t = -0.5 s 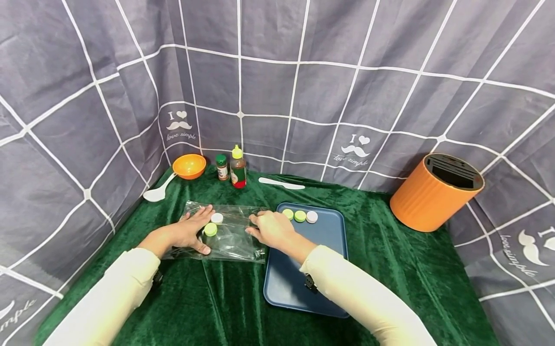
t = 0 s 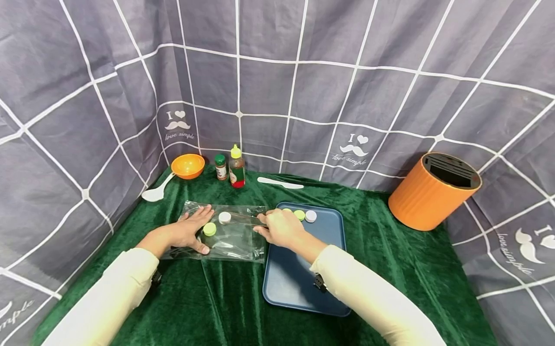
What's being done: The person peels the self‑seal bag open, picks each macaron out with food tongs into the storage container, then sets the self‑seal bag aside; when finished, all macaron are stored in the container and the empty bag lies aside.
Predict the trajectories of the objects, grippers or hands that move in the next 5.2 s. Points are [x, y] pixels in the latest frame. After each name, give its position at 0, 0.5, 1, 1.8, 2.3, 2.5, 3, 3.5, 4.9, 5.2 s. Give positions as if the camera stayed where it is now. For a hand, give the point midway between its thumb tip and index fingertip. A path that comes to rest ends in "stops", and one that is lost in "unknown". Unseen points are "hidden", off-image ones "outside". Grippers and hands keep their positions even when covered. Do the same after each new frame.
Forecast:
metal food tongs: [251, 221] [271, 222] [297, 227] [328, 234] [328, 235] [328, 235] [318, 233] [284, 231] [238, 230] [237, 231]
pale lilac macaron: [225, 217] [244, 217] [269, 220] [299, 227] stops
right hand: [260, 225] [282, 228] [308, 231] [337, 239] [337, 240] [337, 240] [327, 238] [295, 237] [247, 235] [246, 234]

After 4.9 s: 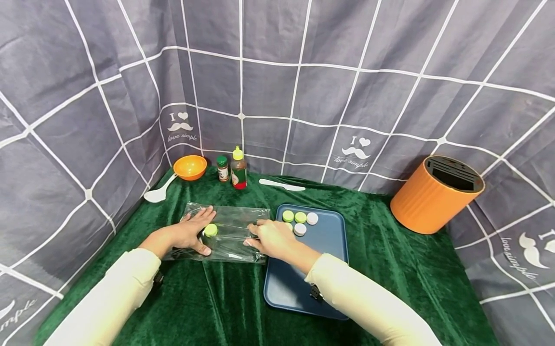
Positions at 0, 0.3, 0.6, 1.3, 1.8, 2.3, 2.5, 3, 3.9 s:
metal food tongs: [239, 232] [238, 232] [240, 231] [267, 228] [307, 228] [336, 235] [343, 238] [344, 241] [361, 239]
light green macaron: [211, 230] [210, 230] [212, 229] [240, 223] [277, 220] [307, 223] [312, 227] stops
right hand: [249, 236] [247, 236] [250, 237] [278, 232] [315, 233] [344, 240] [350, 243] [352, 245] [368, 246]

